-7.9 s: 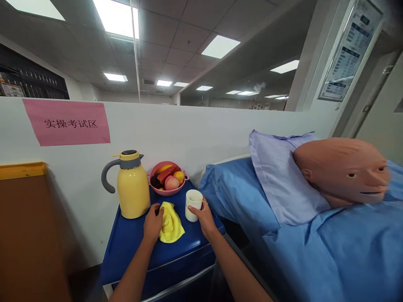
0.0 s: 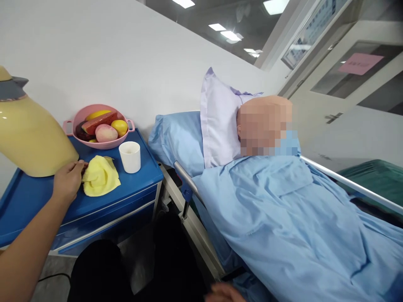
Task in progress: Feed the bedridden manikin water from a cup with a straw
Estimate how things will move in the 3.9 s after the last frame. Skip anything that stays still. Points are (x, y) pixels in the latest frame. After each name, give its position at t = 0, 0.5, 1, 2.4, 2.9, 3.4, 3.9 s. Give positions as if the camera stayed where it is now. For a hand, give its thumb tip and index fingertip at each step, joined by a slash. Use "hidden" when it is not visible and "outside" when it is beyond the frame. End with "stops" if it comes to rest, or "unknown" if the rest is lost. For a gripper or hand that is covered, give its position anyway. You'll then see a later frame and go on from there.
metal bed side rail: hidden (204, 218) (214, 232) (203, 214) (195, 207) (183, 206) (178, 204)

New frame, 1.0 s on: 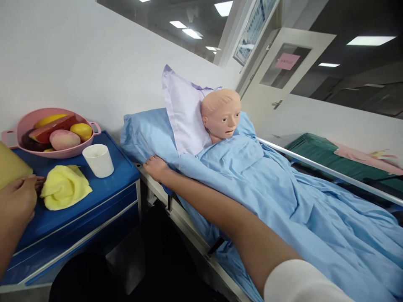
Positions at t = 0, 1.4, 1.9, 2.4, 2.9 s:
metal bed side rail: (192, 214) (181, 201) (174, 197) (163, 199) (159, 199)
right hand: (151, 170)/(145, 169) (157, 178)/(143, 168) (152, 177)/(139, 170) (149, 178)/(135, 171) (146, 180)/(133, 169)

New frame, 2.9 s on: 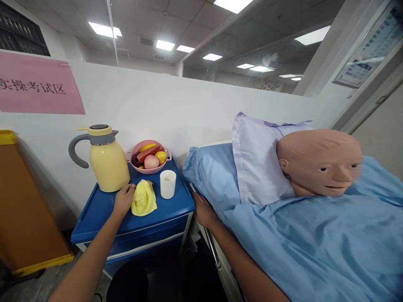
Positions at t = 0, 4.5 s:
yellow thermos jug: (108, 161) (99, 170)
left hand: (134, 185)/(137, 189) (81, 139)/(72, 150)
right hand: (199, 213)/(189, 196) (156, 194)/(167, 182)

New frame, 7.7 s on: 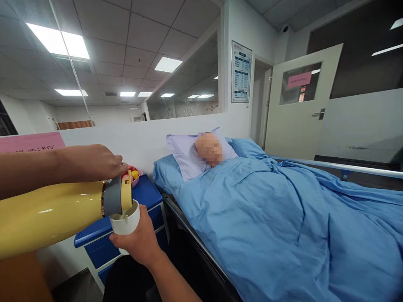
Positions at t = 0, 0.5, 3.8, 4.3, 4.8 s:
white cup with straw: (125, 224) (130, 223) hidden (201, 190) (227, 178)
yellow thermos jug: (57, 211) (52, 212) (97, 193) stops
left hand: (108, 162)/(120, 171) (113, 166)/(123, 172) (78, 181)/(76, 179) (135, 202)/(126, 198) unknown

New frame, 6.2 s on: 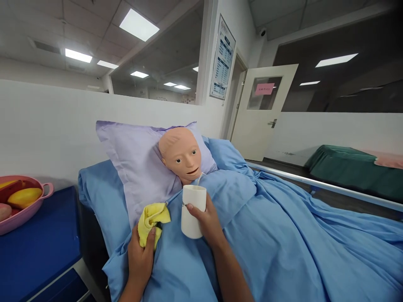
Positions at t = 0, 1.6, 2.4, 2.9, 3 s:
white cup with straw: (193, 211) (202, 209) stops
yellow cloth: (152, 221) (153, 201) (169, 200) (170, 200) (172, 201)
left hand: (152, 226)/(146, 220) (155, 201)/(152, 196) (174, 203)/(163, 194) (175, 203)/(167, 195) (177, 203)/(169, 196)
right hand: (188, 201)/(192, 190) (202, 199)/(196, 193) stops

